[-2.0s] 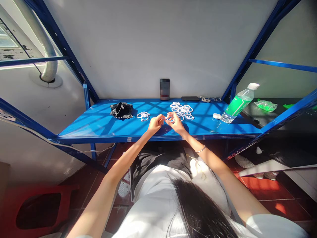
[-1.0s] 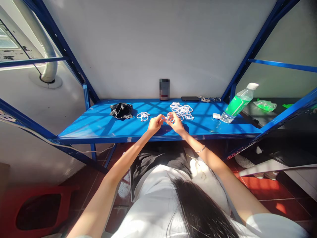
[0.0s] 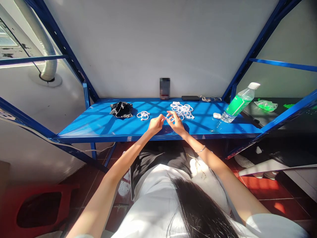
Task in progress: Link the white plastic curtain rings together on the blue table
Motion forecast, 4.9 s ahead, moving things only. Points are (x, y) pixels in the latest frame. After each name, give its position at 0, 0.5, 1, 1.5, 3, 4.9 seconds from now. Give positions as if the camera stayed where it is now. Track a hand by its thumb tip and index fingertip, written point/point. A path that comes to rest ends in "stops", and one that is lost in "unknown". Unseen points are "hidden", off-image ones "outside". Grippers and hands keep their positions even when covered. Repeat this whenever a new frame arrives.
white plastic ring: (169, 118) (170, 118) (169, 118) (168, 120) (165, 119) (162, 121)

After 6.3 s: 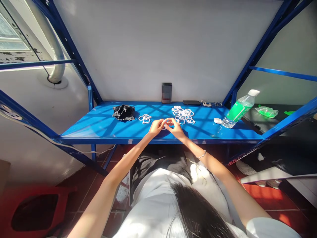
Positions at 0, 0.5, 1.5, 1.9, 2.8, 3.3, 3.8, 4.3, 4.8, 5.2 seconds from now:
left hand: (167, 121)/(164, 126) (166, 121)/(166, 118) (166, 122)/(166, 122) (166, 122)/(166, 122) (167, 121)/(167, 120) (169, 124)/(168, 120) (170, 124)/(168, 120) (170, 124)/(168, 120) (165, 119)/(166, 126) (164, 118)/(163, 126)
right hand: (165, 125)/(165, 121) (168, 121)/(167, 119) stops

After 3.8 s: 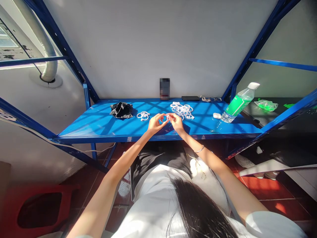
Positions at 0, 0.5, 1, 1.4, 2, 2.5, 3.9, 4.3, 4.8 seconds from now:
left hand: (168, 121)/(167, 116) (168, 121)/(167, 117) (163, 116)/(165, 123) (163, 114)/(162, 123) (164, 115)/(163, 121) (168, 120)/(165, 116) stops

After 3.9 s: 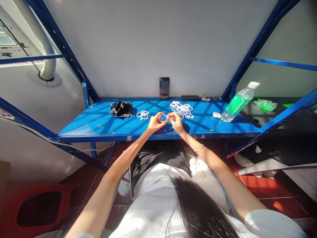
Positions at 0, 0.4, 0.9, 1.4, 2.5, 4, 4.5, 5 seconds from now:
left hand: (168, 120)/(165, 116) (168, 121)/(165, 116) (168, 120)/(165, 116) (168, 120)/(166, 115) (168, 120)/(166, 115) (166, 118)/(165, 110) stops

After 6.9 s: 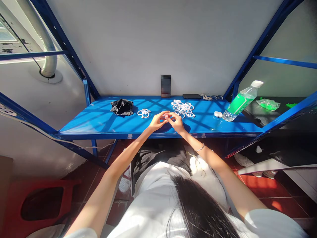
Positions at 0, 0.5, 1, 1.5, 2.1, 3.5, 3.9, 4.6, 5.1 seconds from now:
left hand: (170, 120)/(170, 112) (169, 118)/(168, 111) (167, 116)/(163, 108) (167, 117)/(165, 110) stops

